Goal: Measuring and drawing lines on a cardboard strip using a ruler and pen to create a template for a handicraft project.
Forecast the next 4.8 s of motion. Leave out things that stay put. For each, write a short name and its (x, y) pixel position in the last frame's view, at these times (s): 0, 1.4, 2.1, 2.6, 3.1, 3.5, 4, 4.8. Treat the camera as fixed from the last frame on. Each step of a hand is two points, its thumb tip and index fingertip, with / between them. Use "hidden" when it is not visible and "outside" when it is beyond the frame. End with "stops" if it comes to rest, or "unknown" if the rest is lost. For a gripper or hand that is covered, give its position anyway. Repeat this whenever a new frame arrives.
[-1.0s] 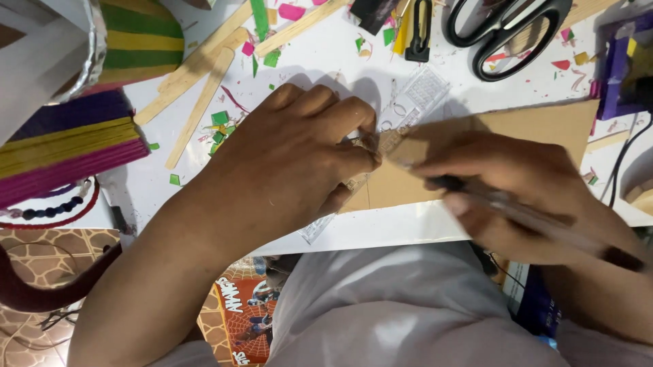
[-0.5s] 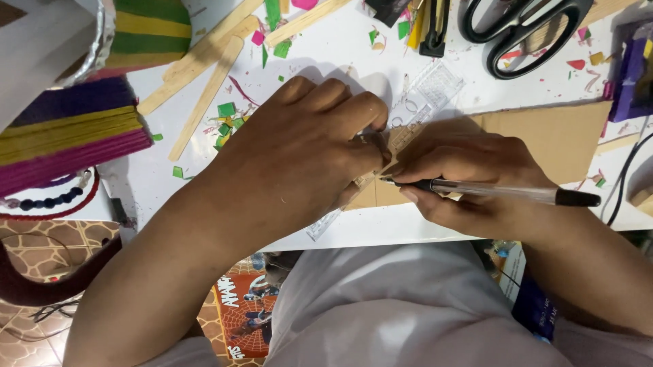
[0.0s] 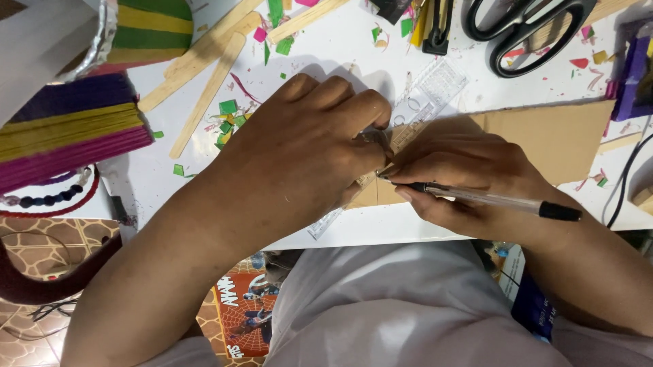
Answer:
clear ballpoint pen with black cap: (482, 198) (514, 169) (519, 165) (495, 190) (504, 178) (503, 176) (527, 155) (510, 170)
right hand: (397, 192)/(394, 177) (413, 169)/(413, 157) (417, 166)/(416, 156) (403, 186)/(402, 172) (410, 175)/(408, 161) (410, 173)/(409, 161) (421, 161)/(419, 144) (419, 168)/(417, 154)

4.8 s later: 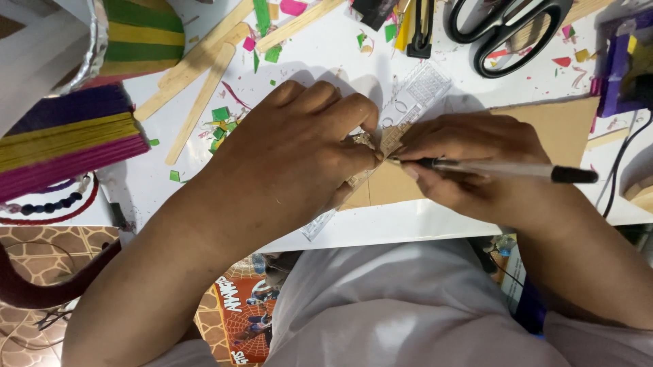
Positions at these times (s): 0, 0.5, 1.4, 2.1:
clear ballpoint pen with black cap: (494, 168) (554, 179) (580, 160) (598, 198)
transparent plastic ruler: (375, 152) (375, 138) (451, 124) (470, 111)
left hand: (344, 179)/(360, 168) (332, 169)/(349, 142) (388, 127)/(414, 123) (397, 154)/(411, 115)
right hand: (407, 168)/(404, 154) (503, 171)/(503, 134) (537, 128)/(537, 114) (541, 181)/(565, 148)

